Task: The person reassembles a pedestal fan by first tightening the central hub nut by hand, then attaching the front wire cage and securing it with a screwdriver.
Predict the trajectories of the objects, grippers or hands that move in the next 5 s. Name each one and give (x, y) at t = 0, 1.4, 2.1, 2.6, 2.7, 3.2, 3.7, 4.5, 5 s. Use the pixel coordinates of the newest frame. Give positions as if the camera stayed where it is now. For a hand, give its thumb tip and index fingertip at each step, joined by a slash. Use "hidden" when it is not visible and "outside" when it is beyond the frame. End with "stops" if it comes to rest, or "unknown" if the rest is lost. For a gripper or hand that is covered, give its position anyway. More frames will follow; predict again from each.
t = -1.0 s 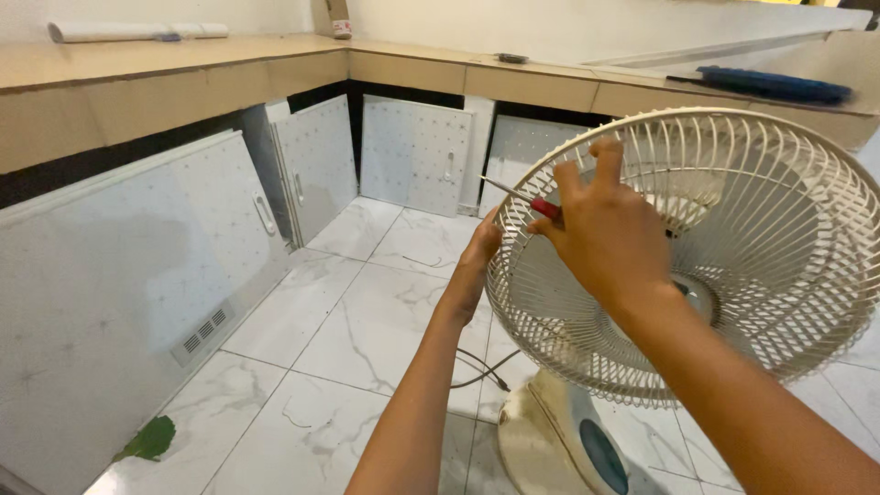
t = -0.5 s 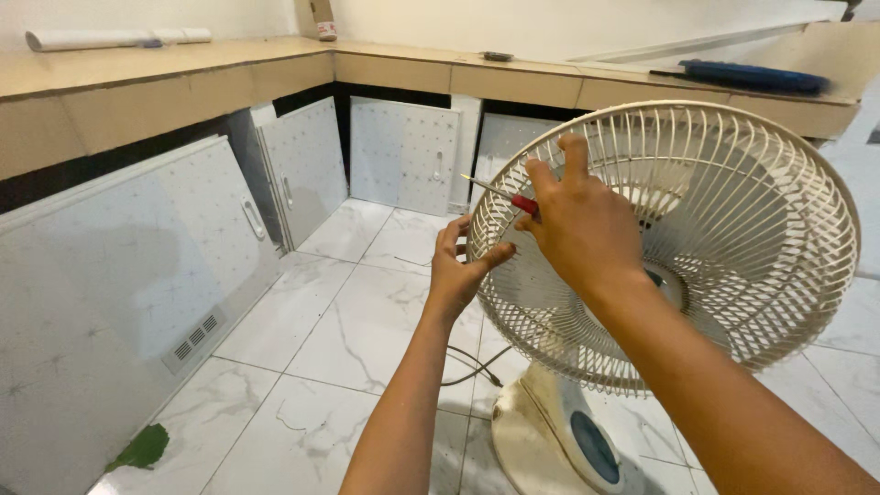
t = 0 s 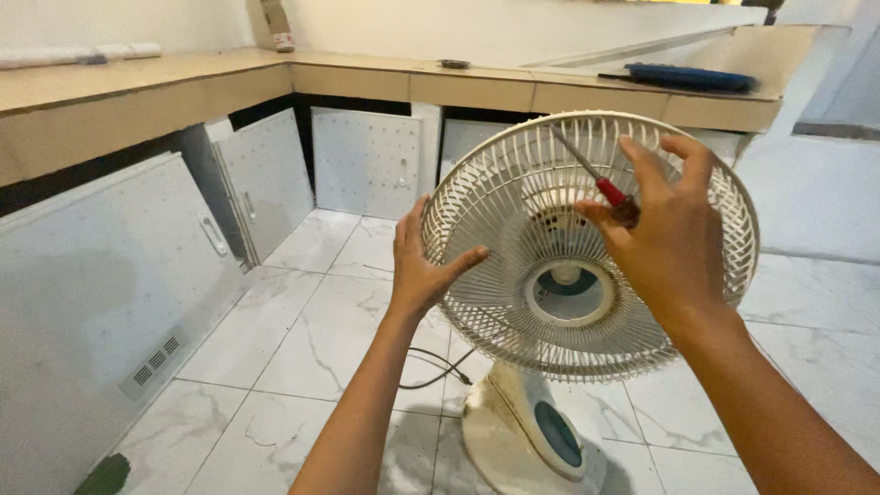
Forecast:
red-handled screwdriver: (606, 188) (858, 230) outside hidden (817, 457) (593, 396) (593, 396) (592, 395) (578, 481)
left hand: (487, 257)/(424, 196) (643, 204)/(574, 103) (566, 350)/(583, 287) (527, 308)/(509, 233) (499, 294)/(448, 221) (458, 266)/(429, 236) (475, 286)/(423, 248) (518, 287)/(414, 220) (514, 427)/(539, 384)
right hand: (578, 207)/(628, 146) (676, 223)/(745, 187) (579, 345)/(598, 301) (586, 319)/(609, 288) (581, 318)/(597, 279) (556, 291)/(563, 294) (545, 297)/(554, 292) (551, 318)/(566, 297) (548, 428)/(550, 417)

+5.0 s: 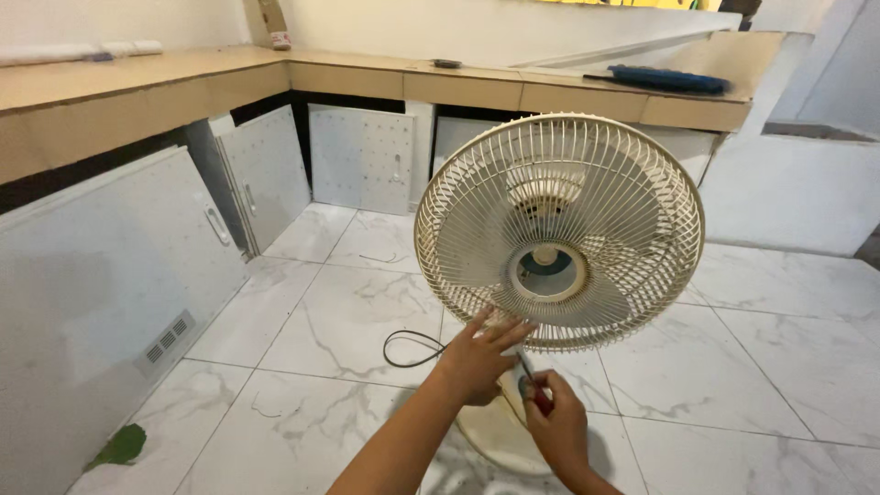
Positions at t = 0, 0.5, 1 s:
red-handled screwdriver: (539, 395) outside outside
left hand: (498, 390)/(520, 353) (524, 284)/(537, 219) (531, 210)/(553, 134)
right hand: (528, 392)/(530, 383) (512, 447)/(517, 433) (582, 193)/(595, 153)

